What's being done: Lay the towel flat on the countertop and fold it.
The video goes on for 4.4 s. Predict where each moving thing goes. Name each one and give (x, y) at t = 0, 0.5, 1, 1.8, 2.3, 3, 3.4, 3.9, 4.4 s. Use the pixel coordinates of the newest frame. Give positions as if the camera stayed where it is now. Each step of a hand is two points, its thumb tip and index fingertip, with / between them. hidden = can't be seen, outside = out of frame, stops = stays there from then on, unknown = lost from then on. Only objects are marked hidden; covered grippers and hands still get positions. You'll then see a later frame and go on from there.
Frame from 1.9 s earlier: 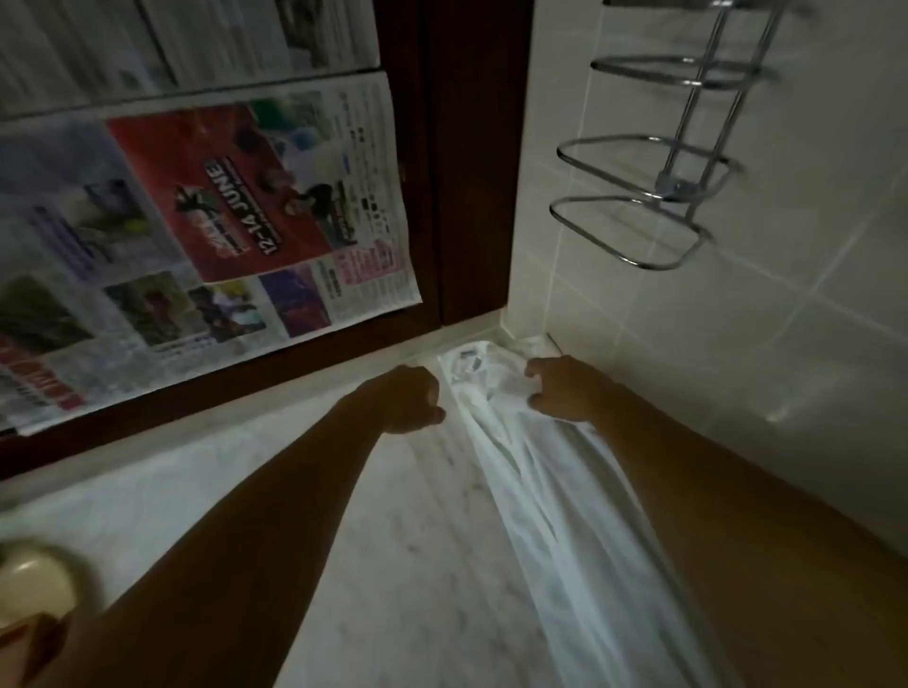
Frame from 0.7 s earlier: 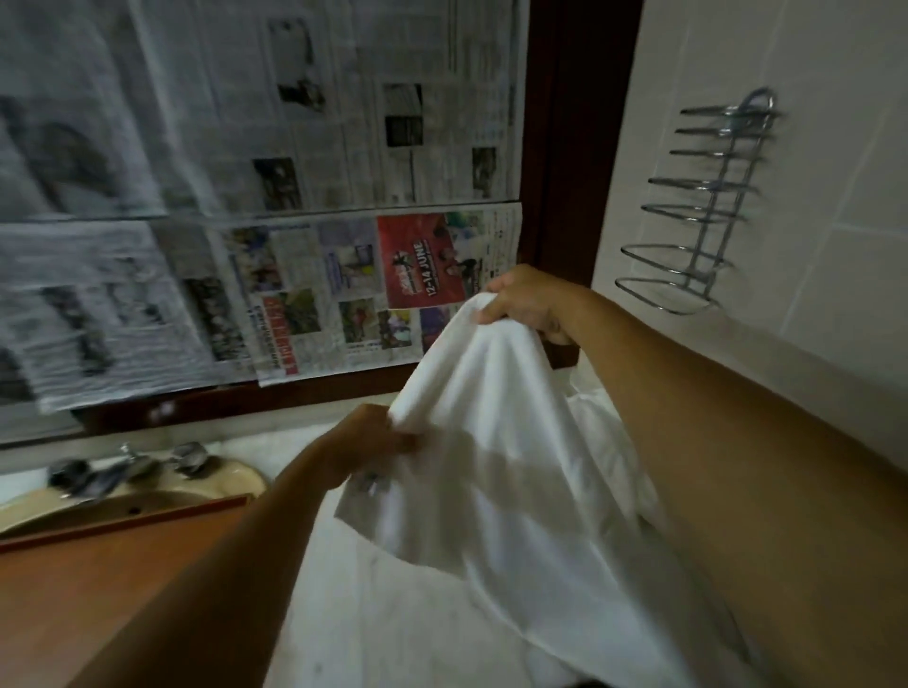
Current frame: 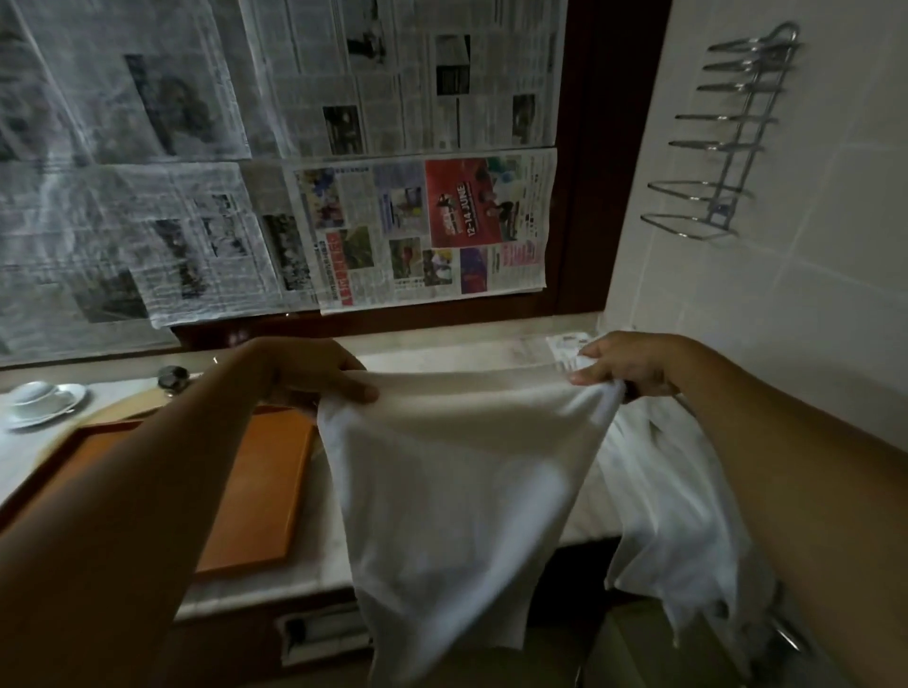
white hand towel: (454, 504) (457, 478) (458, 444) (450, 447) (448, 443) (453, 464) stops
left hand: (385, 403)/(373, 403) (368, 357)/(366, 359) (401, 353)/(388, 330) (416, 369)/(398, 359) (421, 385)/(407, 370) (431, 448)/(411, 425) (430, 495)/(410, 467) (433, 490)/(397, 467) (524, 435)/(511, 443)
right hand: (570, 381)/(570, 364) (546, 334)/(544, 332) (494, 332)/(499, 318) (462, 365)/(471, 356) (457, 377)/(464, 362) (466, 440)/(477, 419) (485, 494)/(500, 465) (520, 488)/(527, 475) (512, 380)/(510, 381)

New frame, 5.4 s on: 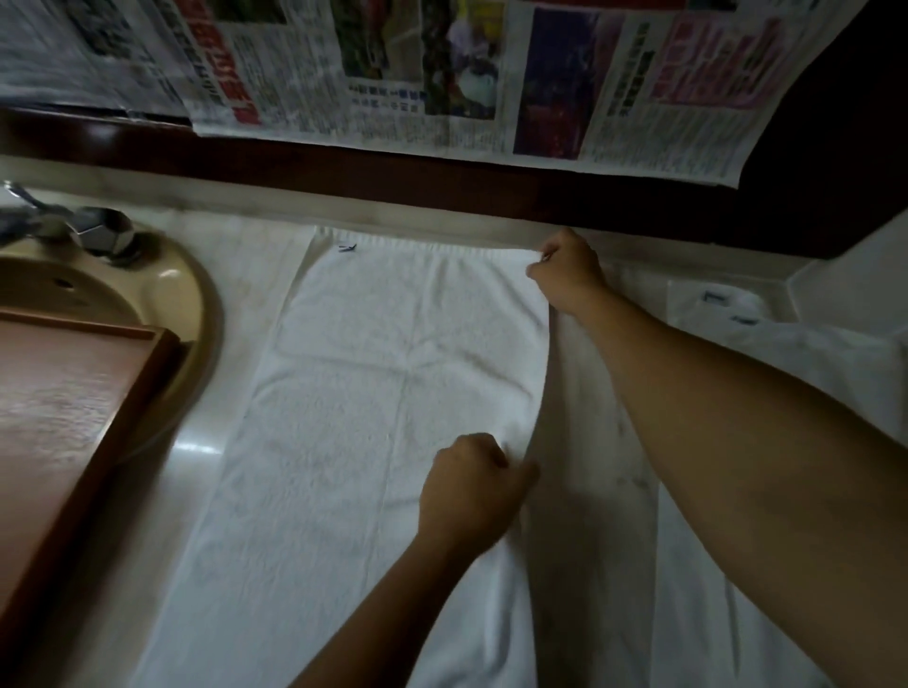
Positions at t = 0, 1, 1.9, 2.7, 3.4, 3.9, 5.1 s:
white hand towel: (390, 482) (323, 479) (311, 465) (318, 465) (318, 477) (316, 469) (334, 487)
left hand: (528, 461)/(506, 485) (217, 421)/(211, 443) (172, 415)/(179, 438) (171, 420)/(171, 445) (280, 328)/(268, 308) (300, 283)/(290, 242) (288, 401)/(276, 339)
right hand: (535, 269)/(541, 256) (314, 237)/(320, 240) (293, 233)/(301, 233) (278, 239)/(299, 241) (339, 288)/(367, 258) (348, 289)/(382, 254) (334, 381)/(374, 339)

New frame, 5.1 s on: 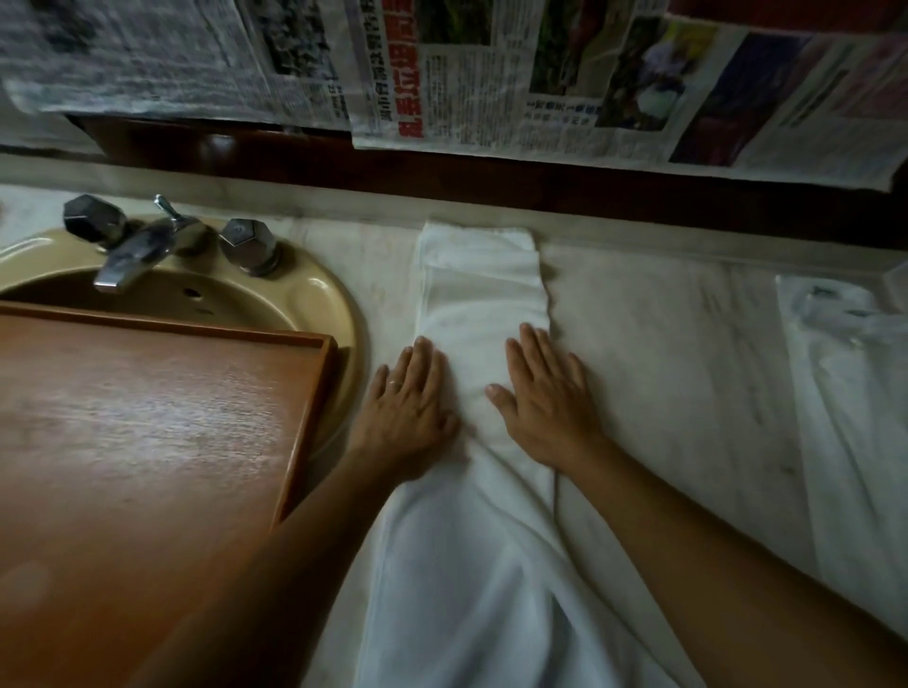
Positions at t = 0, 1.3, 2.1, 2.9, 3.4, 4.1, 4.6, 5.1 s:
white hand towel: (480, 482) (479, 459) (475, 480) (468, 478) (465, 489) (450, 517) (450, 499) (452, 499)
left hand: (457, 403)/(434, 343) (468, 481)/(440, 428) (641, 629)/(632, 643) outside/(327, 687) (328, 682)/(330, 686) (337, 628)/(338, 642) (339, 608)/(345, 603) (338, 594)/(338, 595)
right hand: (494, 383)/(515, 341) (471, 390)/(480, 358) (486, 432)/(501, 422) (371, 511)/(360, 506) (361, 499)/(366, 500) (385, 471)/(362, 459) (381, 472)/(374, 458) (373, 454)/(377, 460)

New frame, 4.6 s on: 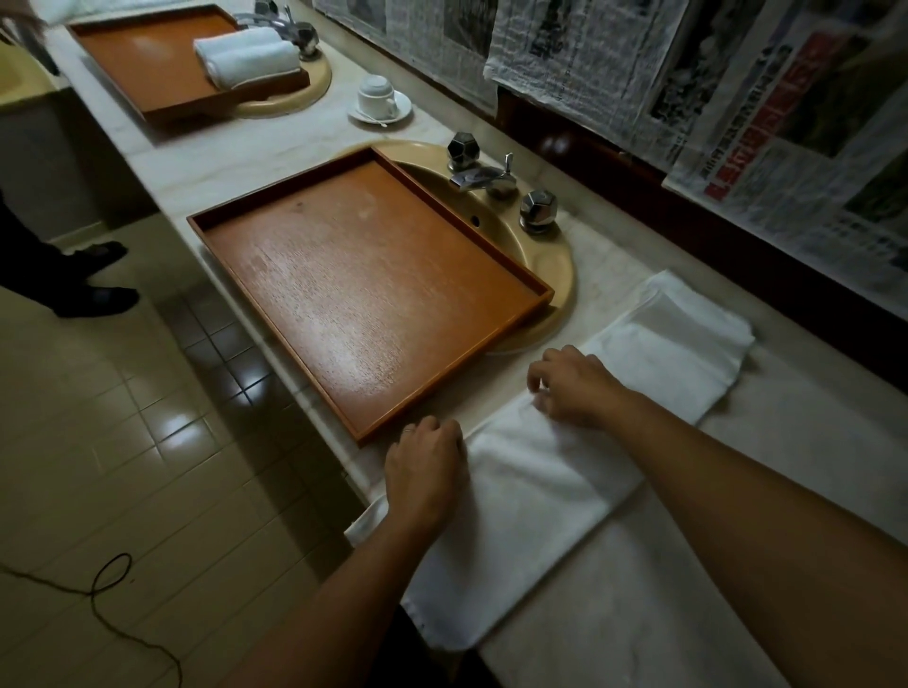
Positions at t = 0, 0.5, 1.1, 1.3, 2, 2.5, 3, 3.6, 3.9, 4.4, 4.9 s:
white hand towel: (560, 447) (562, 447) (563, 445) (566, 446) (567, 444) (566, 444) (557, 445) (574, 440) (583, 431) (584, 417) (590, 419)
left hand: (454, 440)/(456, 443) (460, 431)/(454, 436) (449, 437)/(443, 439) (457, 436)/(457, 435) (457, 438)/(460, 432) (447, 439)/(453, 444) (496, 431)/(497, 424) (569, 398)/(558, 389) (620, 356)/(599, 361) (644, 331)/(654, 303) (634, 355)/(652, 323)
right hand: (529, 392)/(528, 382) (532, 377)/(532, 383) (564, 385)/(552, 369) (544, 387)/(536, 378) (539, 382)/(533, 373) (536, 370)/(535, 374) (574, 389)/(571, 380) (609, 414)/(637, 383) (629, 401)/(640, 399) (673, 346)/(681, 353) (656, 377)/(685, 370)

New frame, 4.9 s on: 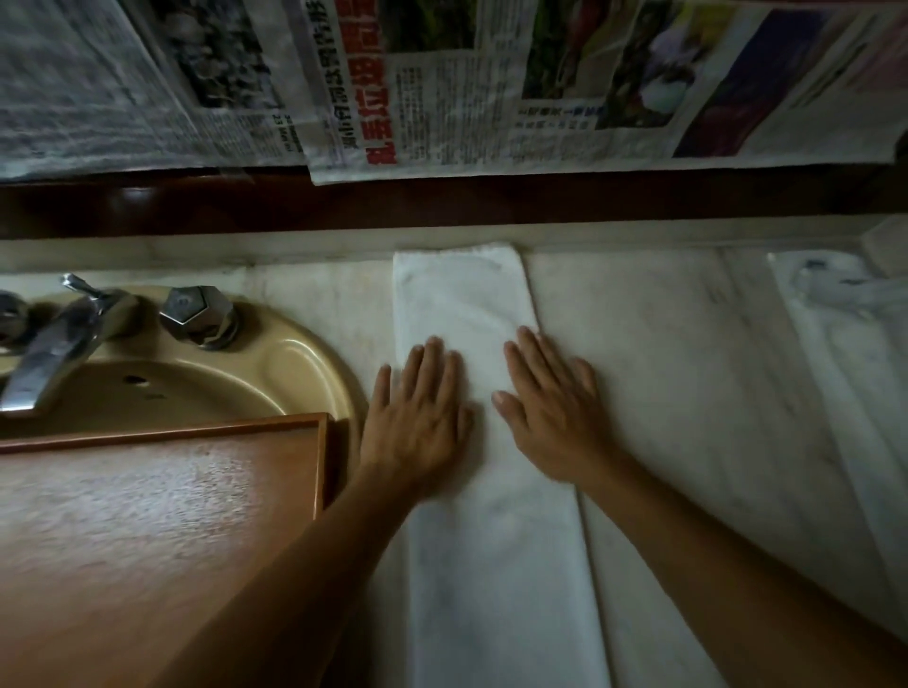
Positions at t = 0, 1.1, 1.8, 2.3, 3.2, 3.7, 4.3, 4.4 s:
white hand towel: (490, 489) (506, 531) (508, 512) (507, 489) (546, 587) (562, 642) (559, 630) (558, 629)
left hand: (470, 398)/(451, 341) (486, 464)/(461, 396) (515, 616)/(486, 524) outside/(493, 602) outside outside outside outside
right hand: (502, 389)/(513, 347) (524, 446)/(532, 396) (552, 575)/(559, 503) (580, 618)/(579, 542) outside outside outside outside

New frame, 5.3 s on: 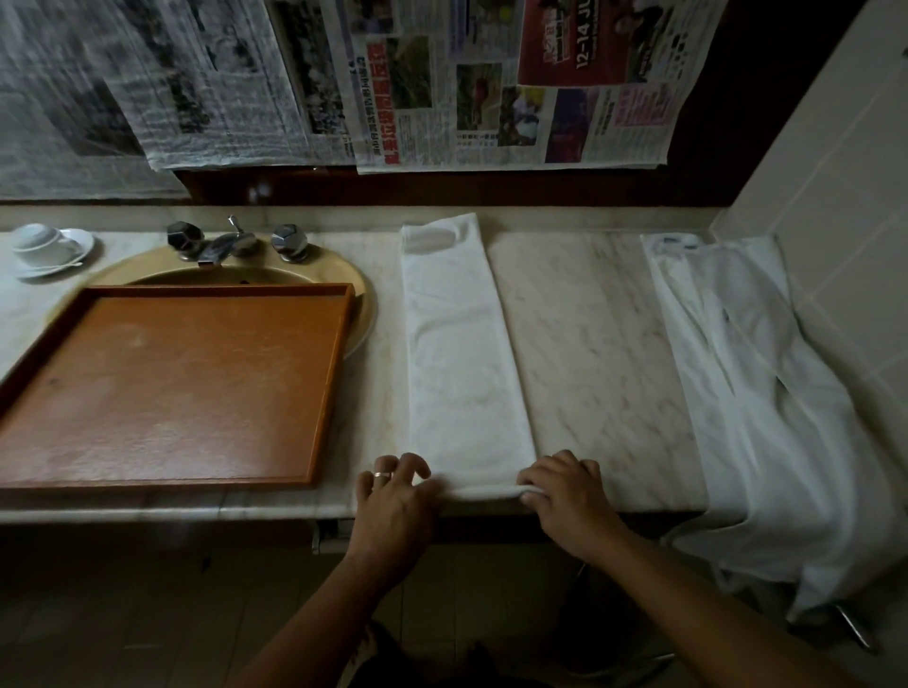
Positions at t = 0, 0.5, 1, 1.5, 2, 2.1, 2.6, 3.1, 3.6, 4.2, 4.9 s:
left hand: (440, 512)/(443, 493) (445, 472)/(440, 460) (436, 527)/(442, 500) (441, 459)/(434, 449) (434, 528)/(443, 501) (442, 494)/(445, 474) (444, 462)/(433, 457) (439, 509)/(442, 481) (439, 451)/(428, 452) (442, 487)/(434, 461) (441, 488)/(439, 475)
right hand: (523, 490)/(517, 487) (521, 460)/(523, 461) (526, 513)/(524, 497) (513, 454)/(530, 448) (528, 512)/(520, 488) (522, 481)/(517, 466) (519, 458)/(522, 453) (527, 492)/(522, 476) (516, 444)/(532, 440) (525, 467)/(524, 452) (531, 472)/(526, 458)

